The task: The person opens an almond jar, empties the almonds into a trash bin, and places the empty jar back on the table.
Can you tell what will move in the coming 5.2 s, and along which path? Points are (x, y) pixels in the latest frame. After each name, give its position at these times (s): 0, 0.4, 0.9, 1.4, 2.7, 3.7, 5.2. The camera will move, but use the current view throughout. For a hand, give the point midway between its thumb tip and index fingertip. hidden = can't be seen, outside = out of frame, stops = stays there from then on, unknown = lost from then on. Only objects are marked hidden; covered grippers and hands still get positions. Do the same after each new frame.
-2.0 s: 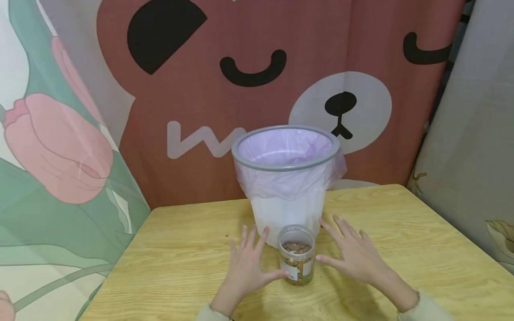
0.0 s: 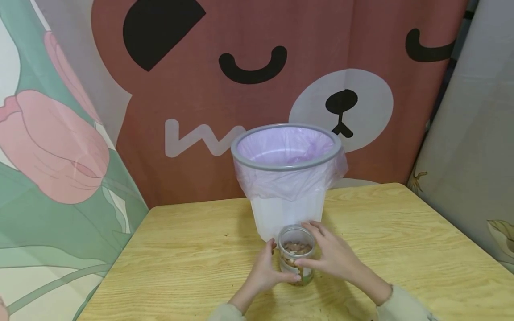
clear plastic almond jar: (297, 261) (297, 261) (297, 261) (297, 261) (300, 264) (303, 268) (305, 276)
clear round jar lid: (297, 240) (296, 240) (296, 241) (296, 242) (302, 248) (306, 253) (310, 258)
left hand: (290, 255) (294, 256) (296, 255) (297, 255) (305, 262) (310, 266) (314, 275)
right hand: (301, 242) (297, 243) (295, 244) (296, 243) (304, 249) (297, 253) (298, 264)

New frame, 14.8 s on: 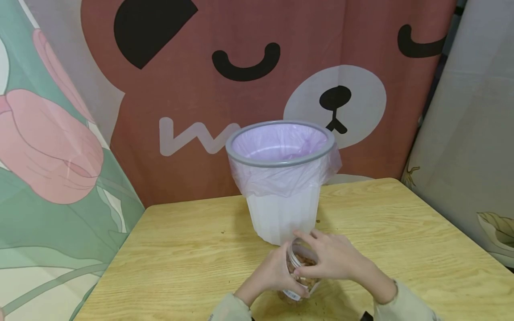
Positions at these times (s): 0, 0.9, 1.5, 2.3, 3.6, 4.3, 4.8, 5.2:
clear round jar lid: (307, 253) (307, 255) (308, 253) (308, 253) (310, 253) (317, 253) (323, 253) (328, 254)
right hand: (295, 253) (302, 261) (296, 255) (297, 256) (308, 254) (316, 252) (320, 254) (324, 255)

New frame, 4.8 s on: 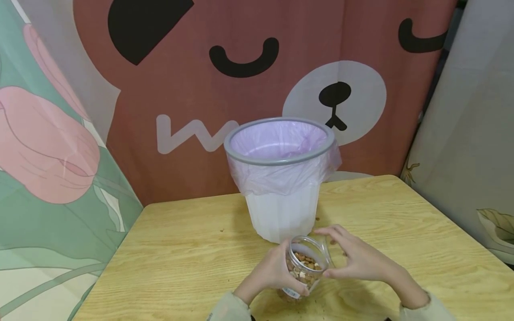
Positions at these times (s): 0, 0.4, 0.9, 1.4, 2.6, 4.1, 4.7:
clear round jar lid: (323, 252) (328, 253) (333, 255) (334, 257) (339, 265) (341, 275) (342, 279)
right hand: (320, 253) (324, 254) (328, 258) (332, 260) (350, 276) (358, 291) (359, 292)

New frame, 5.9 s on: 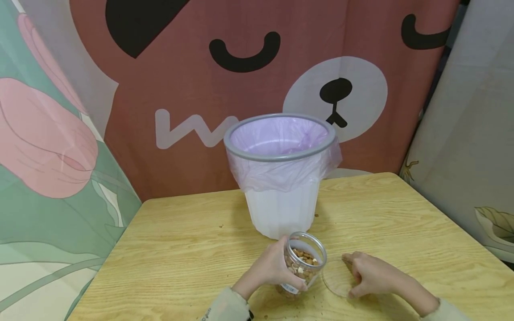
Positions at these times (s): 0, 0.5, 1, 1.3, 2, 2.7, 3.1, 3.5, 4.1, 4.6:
right hand: (358, 294) (357, 295) (352, 291) (350, 276) (349, 258) (351, 241) (350, 237) (351, 230) (349, 218) (349, 208)

